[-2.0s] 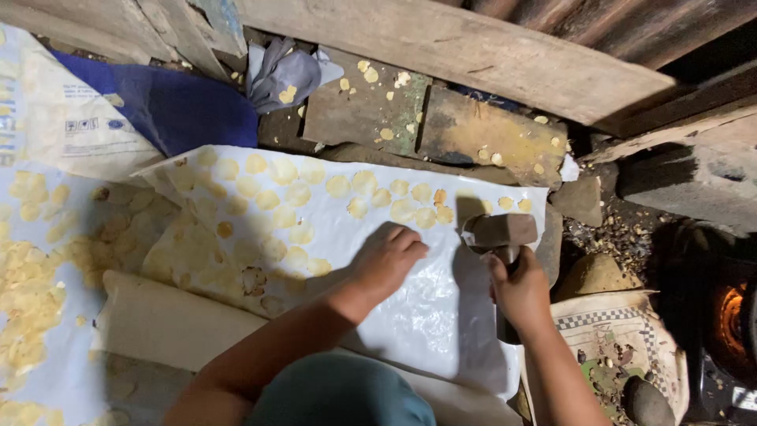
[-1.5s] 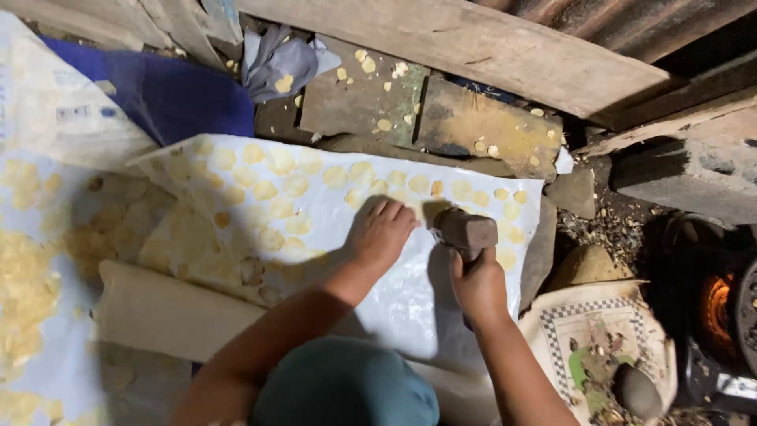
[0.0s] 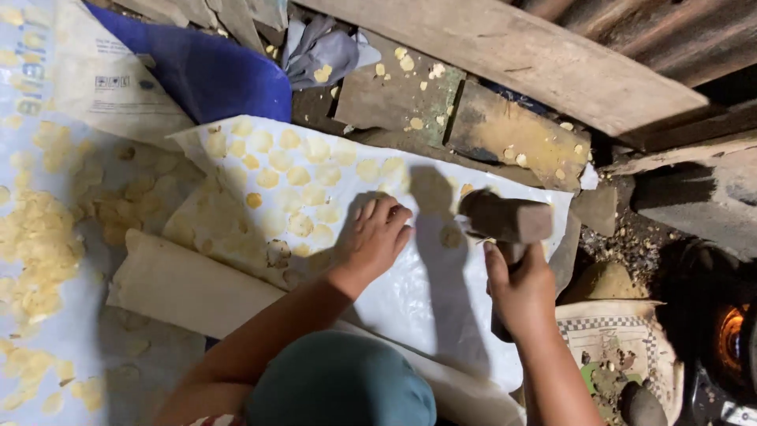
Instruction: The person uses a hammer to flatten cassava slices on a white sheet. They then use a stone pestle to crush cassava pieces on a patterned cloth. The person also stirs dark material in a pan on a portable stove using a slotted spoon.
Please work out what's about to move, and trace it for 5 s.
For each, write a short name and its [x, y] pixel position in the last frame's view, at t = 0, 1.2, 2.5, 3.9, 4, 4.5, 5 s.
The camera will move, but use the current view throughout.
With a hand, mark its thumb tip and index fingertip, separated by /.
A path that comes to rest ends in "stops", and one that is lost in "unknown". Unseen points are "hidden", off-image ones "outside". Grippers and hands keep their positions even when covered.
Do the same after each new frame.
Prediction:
metal hammer with brown handle: [509, 231] [514, 234] [432, 215] [442, 244] [441, 245] [448, 238] [587, 260]
left hand: [410, 230]/[407, 215] [424, 217]/[423, 216] [384, 245]/[384, 216] [383, 228]/[375, 196] [377, 223]/[377, 201] [376, 223]/[376, 220] [396, 226]/[391, 219]
right hand: [485, 253]/[511, 260] [494, 255]/[503, 250] [420, 233]/[446, 232] [427, 263]/[454, 259] [425, 259]/[452, 258] [438, 255]/[460, 258] [516, 269]/[500, 268]

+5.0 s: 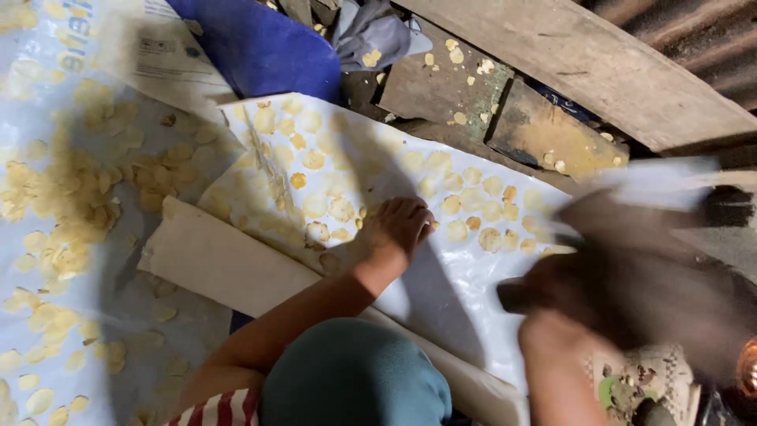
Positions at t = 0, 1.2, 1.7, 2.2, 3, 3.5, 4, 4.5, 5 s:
metal hammer with brown handle: [627, 278] [534, 234] [461, 204] [589, 163] [442, 183] [642, 254] [439, 209] [463, 198] [440, 247]
left hand: [426, 222]/[421, 214] [422, 220]/[423, 196] [378, 222]/[378, 215] [405, 190]/[405, 166] [372, 233]/[372, 226] [405, 215]/[399, 211] [357, 230]/[359, 223] [410, 242]/[417, 227] [374, 216]/[381, 182]
right hand: [548, 279]/[529, 277] [494, 251]/[481, 255] [447, 231]/[471, 223] [558, 198]/[548, 225] [429, 208]/[454, 203] [664, 286]/[623, 267] [432, 236]/[455, 231] [454, 226]/[470, 224] [429, 268]/[456, 259]

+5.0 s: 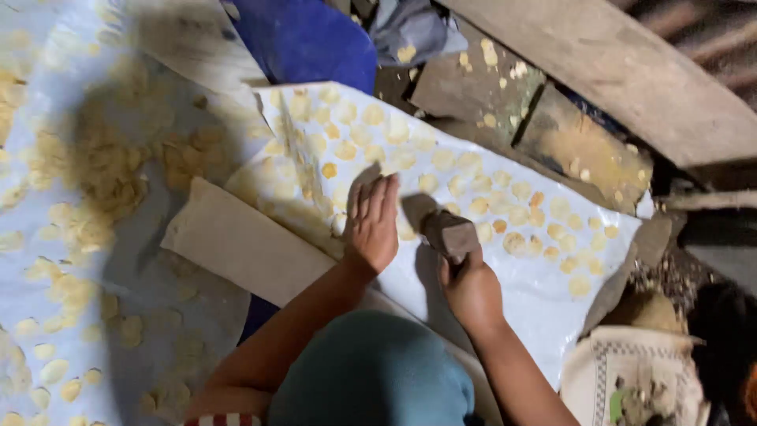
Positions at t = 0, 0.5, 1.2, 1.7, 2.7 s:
metal hammer with brown handle: [453, 238] [448, 241] [543, 316] [588, 316] [581, 282]
left hand: [390, 202]/[400, 168] [381, 201]/[384, 170] [509, 191]/[522, 184] [536, 237]/[553, 234] [461, 190]/[452, 141]
right hand: [441, 258]/[468, 251] [441, 259]/[462, 258] [515, 332]/[535, 338] [548, 330]/[560, 324] [539, 296]/[556, 309]

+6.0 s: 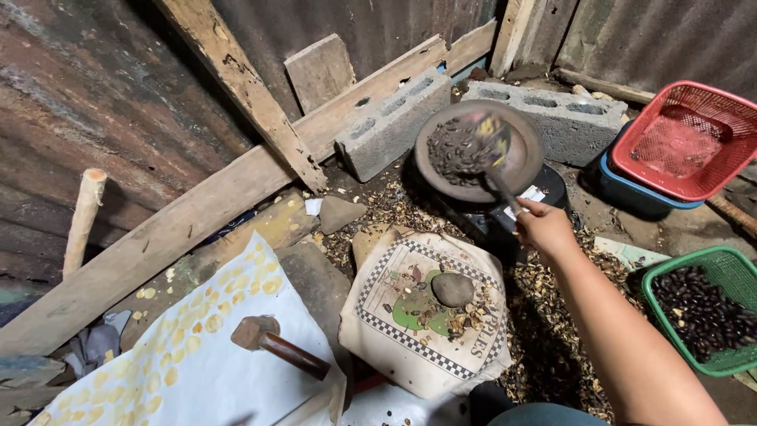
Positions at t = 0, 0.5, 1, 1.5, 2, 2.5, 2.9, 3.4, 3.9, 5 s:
slotted metal spoon: [488, 151] [480, 149] [500, 151] [489, 151] [489, 151] [489, 151] [489, 151] [489, 151] [489, 151] [522, 137]
round grey stone pestle: [452, 290] [452, 290] [452, 290] [442, 280] [526, 279] [646, 269] [638, 275] [457, 320] [444, 316] [444, 316]
apple-print cloth with checkered border: [423, 310] [423, 310] [423, 310] [418, 300] [435, 298] [510, 279] [486, 284] [443, 296] [434, 296] [433, 285]
right hand: [519, 213]/[520, 202] [524, 226]/[518, 207] [539, 213]/[537, 202] [439, 301]/[430, 270] [528, 268]/[526, 252] [671, 264]/[649, 242] [656, 268]/[627, 247] [465, 322]/[460, 297] [592, 242]/[591, 249] [565, 205]/[562, 186]

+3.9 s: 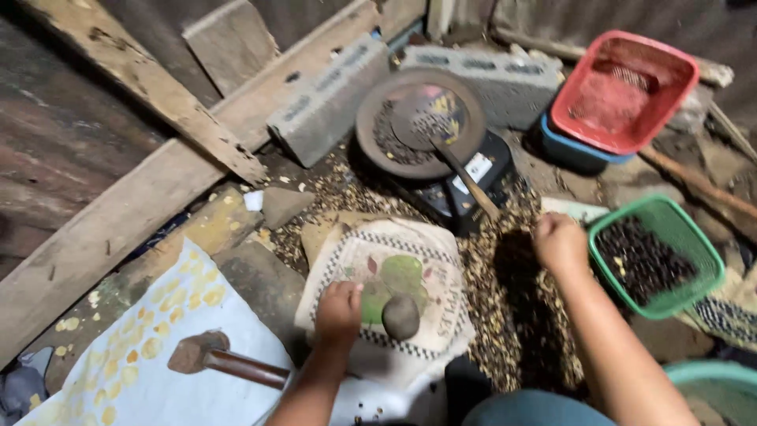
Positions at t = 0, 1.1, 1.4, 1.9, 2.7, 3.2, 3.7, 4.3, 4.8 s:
slotted metal spoon: [431, 130] [466, 114] [429, 144] [456, 115] [423, 127] [448, 119] [436, 117] [439, 130] [437, 129]
left hand: [360, 287]/[357, 292] [374, 292]/[354, 267] stops
right hand: [542, 220]/[542, 226] [512, 187]/[508, 166] [472, 193]/[463, 188] [500, 190]/[500, 164] [479, 215]/[474, 182] [489, 202]/[490, 173] [481, 207]/[481, 173] [480, 191]/[476, 182] [481, 200]/[477, 185]

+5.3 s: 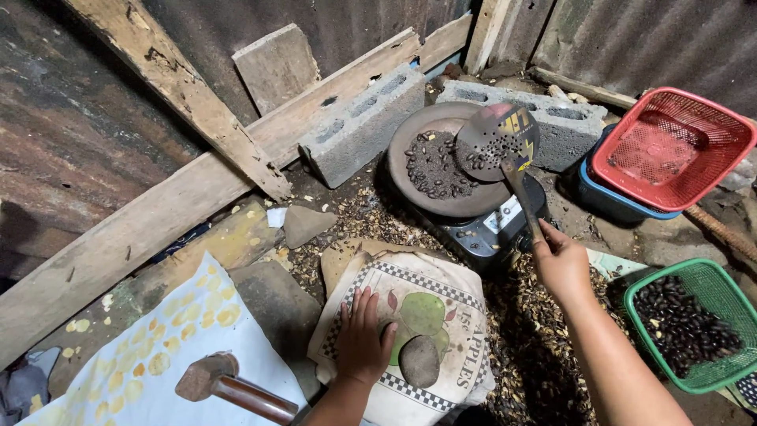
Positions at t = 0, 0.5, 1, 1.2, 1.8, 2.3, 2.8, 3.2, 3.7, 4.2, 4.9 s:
slotted metal spoon: [500, 151] [514, 122] [458, 176] [467, 140] [458, 180] [458, 147] [493, 141] [497, 145] [474, 144] [480, 163] [462, 169]
right hand: [537, 243]/[539, 226] [559, 230]/[564, 193] [504, 238]/[492, 227] [517, 242]/[518, 217] [503, 241]/[496, 234] [518, 257]/[516, 217] [538, 245]/[542, 212] [540, 244]/[543, 213] [521, 240]/[527, 211] [525, 240]/[518, 228] [526, 254]/[514, 237]

